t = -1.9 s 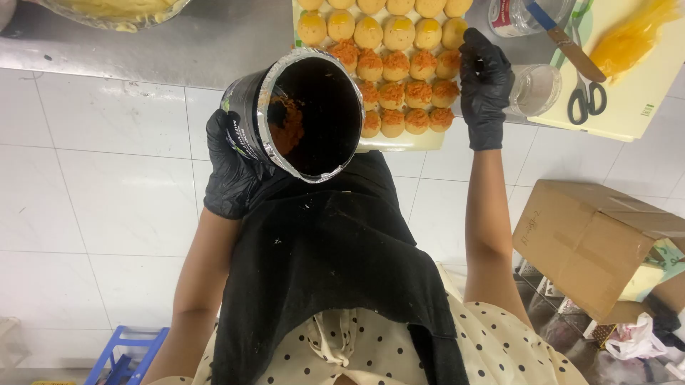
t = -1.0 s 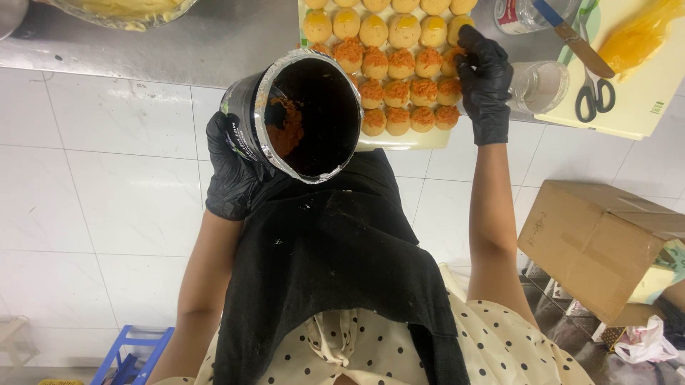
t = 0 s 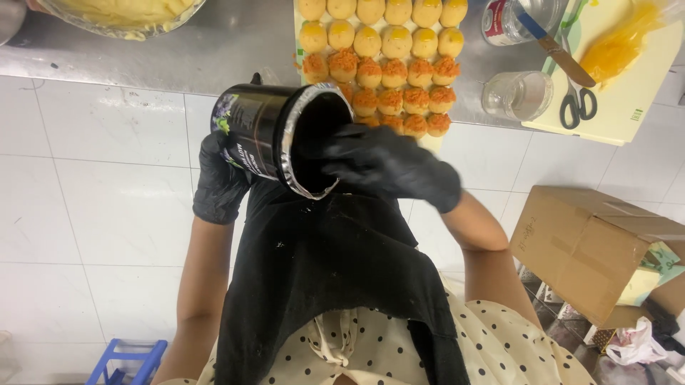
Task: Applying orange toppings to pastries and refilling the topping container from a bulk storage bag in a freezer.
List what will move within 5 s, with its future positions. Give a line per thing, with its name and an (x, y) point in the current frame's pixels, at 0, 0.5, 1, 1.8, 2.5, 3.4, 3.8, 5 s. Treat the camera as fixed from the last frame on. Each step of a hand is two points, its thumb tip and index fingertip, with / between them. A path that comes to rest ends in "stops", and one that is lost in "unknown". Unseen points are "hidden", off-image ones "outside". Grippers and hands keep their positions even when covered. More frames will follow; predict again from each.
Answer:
black tub with foil rim: (283, 136) (282, 136) (281, 132) (270, 123) (253, 123) (266, 115) (239, 112) (235, 115)
clump of orange floss topping: hidden hidden hidden hidden (249, 137) (253, 126) (324, 35) (307, 35)
left hand: (221, 132)/(253, 104) (221, 139)/(241, 125) (217, 131)/(244, 113) (195, 122)/(244, 96) (177, 132)/(225, 90) (187, 123)/(228, 95) (161, 137)/(195, 107) (159, 142)/(191, 113)
right hand: (344, 168)/(331, 148) (301, 143)/(292, 121) (303, 137)/(290, 114) (298, 129)/(283, 109) (276, 136)/(261, 106) (286, 117)/(268, 91) (338, 26)/(330, 12) (329, 24)/(321, 12)

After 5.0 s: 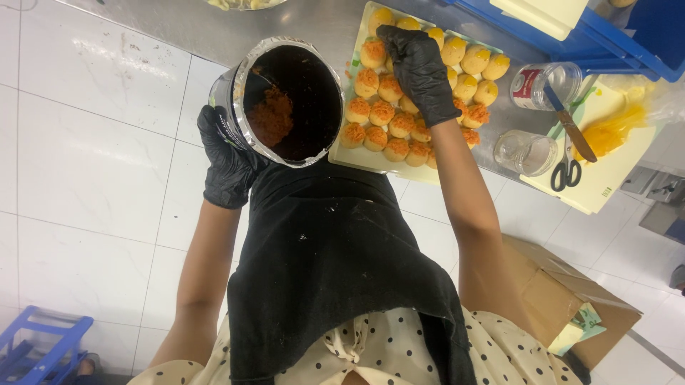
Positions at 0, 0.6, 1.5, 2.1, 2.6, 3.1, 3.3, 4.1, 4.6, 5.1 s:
black tub with foil rim: (280, 103) (279, 102) (283, 104) (285, 111) (321, 143) (309, 129) (311, 121) (335, 114) (311, 101) (295, 102)
clump of orange floss topping: hidden hidden hidden hidden hidden (321, 146) (340, 139) (366, 118) (421, 45) (394, 51)
left hand: (202, 110)/(235, 89) (199, 111)/(234, 86) (203, 112)/(239, 88) (208, 116)/(243, 91) (266, 134)/(302, 103) (239, 115)/(277, 97) (238, 111)/(279, 93) (266, 97)/(302, 88) (235, 97)/(270, 85) (219, 105)/(248, 91)
right hand: (390, 45)/(386, 32) (378, 58)/(377, 38) (371, 52)/(369, 38) (397, 41)/(395, 25) (329, 157)/(317, 139) (339, 149)/(329, 124) (347, 148)/(337, 121) (363, 138)/(357, 96) (424, 51)/(422, 33) (403, 60)/(401, 43)

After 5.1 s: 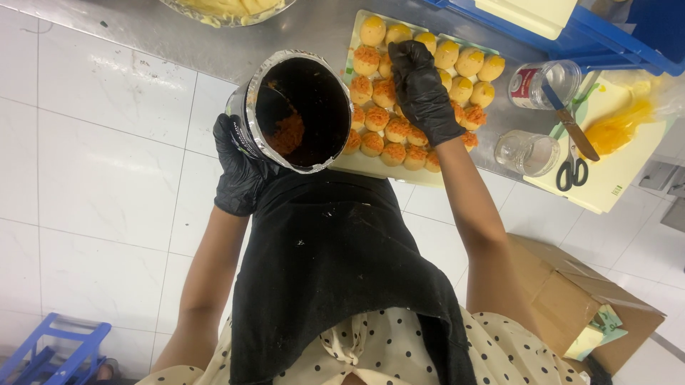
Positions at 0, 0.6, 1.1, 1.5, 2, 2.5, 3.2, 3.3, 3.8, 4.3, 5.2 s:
black tub with foil rim: (292, 112) (292, 115) (289, 116) (290, 118) (290, 119) (288, 117) (285, 118) (286, 117) (285, 119) (299, 147) (310, 133)
left hand: (218, 118)/(246, 103) (217, 119)/(252, 102) (214, 122)/(247, 105) (215, 123)/(249, 106) (216, 122)/(250, 103) (213, 123)/(239, 108) (211, 124)/(242, 105) (212, 124)/(244, 104) (209, 124)/(243, 104) (229, 133)/(282, 98) (248, 125)/(282, 106)
right hand: (396, 67)/(394, 50) (390, 65)/(392, 44) (394, 63)/(397, 45) (387, 62)/(388, 52) (386, 61)/(390, 53) (400, 63)/(394, 48) (399, 75)/(391, 54) (397, 74)/(388, 57) (403, 70)/(396, 52) (355, 190)/(343, 172) (363, 155)/(346, 132)

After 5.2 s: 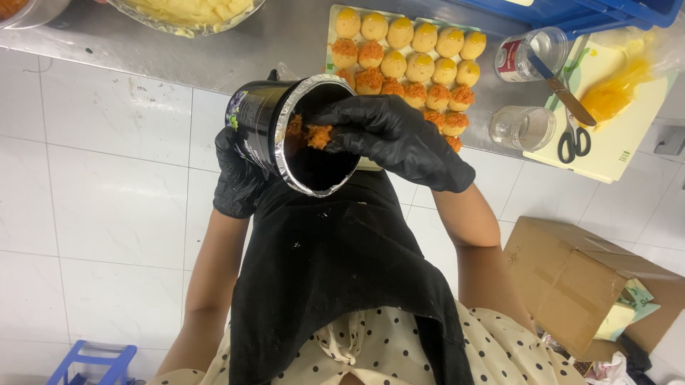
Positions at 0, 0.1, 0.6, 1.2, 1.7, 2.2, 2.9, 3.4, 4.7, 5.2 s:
black tub with foil rim: (294, 132) (297, 132) (309, 136) (299, 122) (291, 120) (289, 123) (286, 126) (287, 125) (286, 126) (284, 134)
clump of orange floss topping: (318, 136) (326, 135) (354, 111) (381, 87) hidden hidden (395, 60) (390, 60) (395, 57) (395, 57)
left hand: (230, 130)/(265, 108) (234, 132)/(267, 110) (254, 137)/(280, 123) (235, 122)/(264, 103) (223, 127)/(251, 107) (219, 131)/(245, 115) (217, 134)/(242, 119) (218, 133)/(245, 114) (214, 134)/(243, 113) (211, 137)/(252, 107)
right hand: (339, 142)/(320, 122) (345, 145)/(325, 118) (345, 141)/(342, 116) (393, 94)/(388, 73) (398, 62)/(398, 53) (407, 74)/(393, 55) (409, 49)/(402, 38) (398, 61)/(392, 48) (415, 48)/(415, 28) (414, 76)/(418, 50)

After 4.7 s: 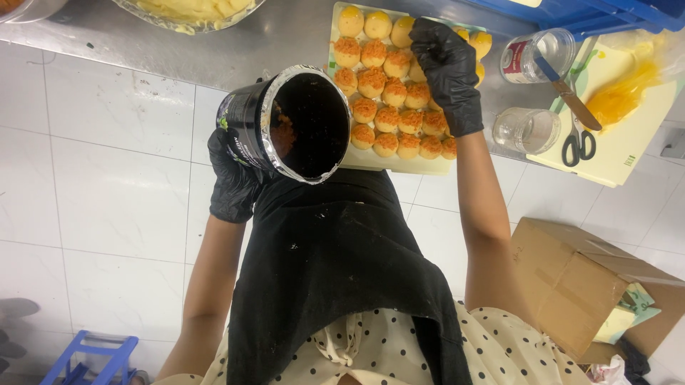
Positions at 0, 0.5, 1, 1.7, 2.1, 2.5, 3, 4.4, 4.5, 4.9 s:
black tub with foil rim: (287, 124) (285, 132) (310, 137) (314, 133) (317, 137) (303, 121) (312, 115) (298, 111) (296, 111) (291, 113)
clump of orange floss topping: hidden hidden hidden hidden hidden (332, 136) (454, 55) (426, 59) stops
left hand: (214, 131)/(244, 111) (211, 135)/(253, 105) (257, 142)/(271, 133) (257, 133)/(278, 127) (260, 135)/(283, 122) (234, 116)/(277, 91) (237, 112)/(276, 93) (220, 119)/(255, 100) (219, 120)/(255, 100) (216, 122)/(246, 103)
right hand: (419, 46)/(419, 26) (417, 77)/(421, 51) (304, 158)/(292, 141) (336, 154)/(328, 142) (331, 139)/(319, 125) (350, 138)/(336, 112) (457, 63)/(459, 46) (439, 57)/(434, 42) (432, 58)/(429, 45) (436, 53)/(432, 40)

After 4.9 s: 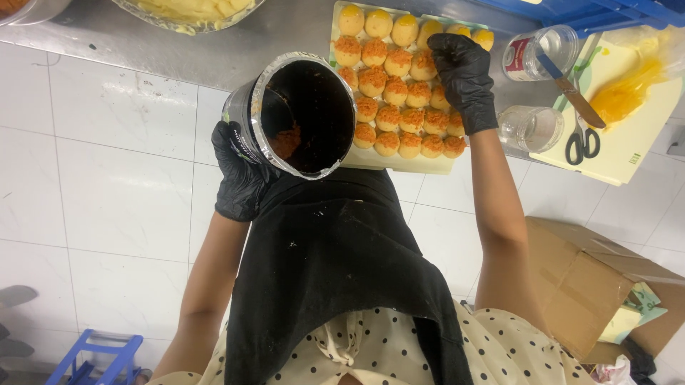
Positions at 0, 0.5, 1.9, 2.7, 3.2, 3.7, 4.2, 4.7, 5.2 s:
black tub with foil rim: (292, 115) (291, 116) (292, 116) (290, 115) (292, 113) (302, 146) (312, 149) (331, 137) (345, 140)
left hand: (217, 125)/(247, 105) (215, 125)/(245, 108) (216, 126)/(248, 108) (214, 126)/(249, 106) (215, 122)/(245, 104) (246, 133)/(279, 117) (258, 133)/(271, 132) (276, 119)/(294, 118) (275, 115)/(323, 87)
right hand: (436, 54)/(433, 42) (448, 53)/(445, 40) (452, 57)/(444, 38) (433, 65)/(439, 53) (434, 66)/(436, 49) (373, 183)/(363, 165) (328, 175)/(326, 146) (359, 157)/(354, 125) (392, 172)/(382, 140)

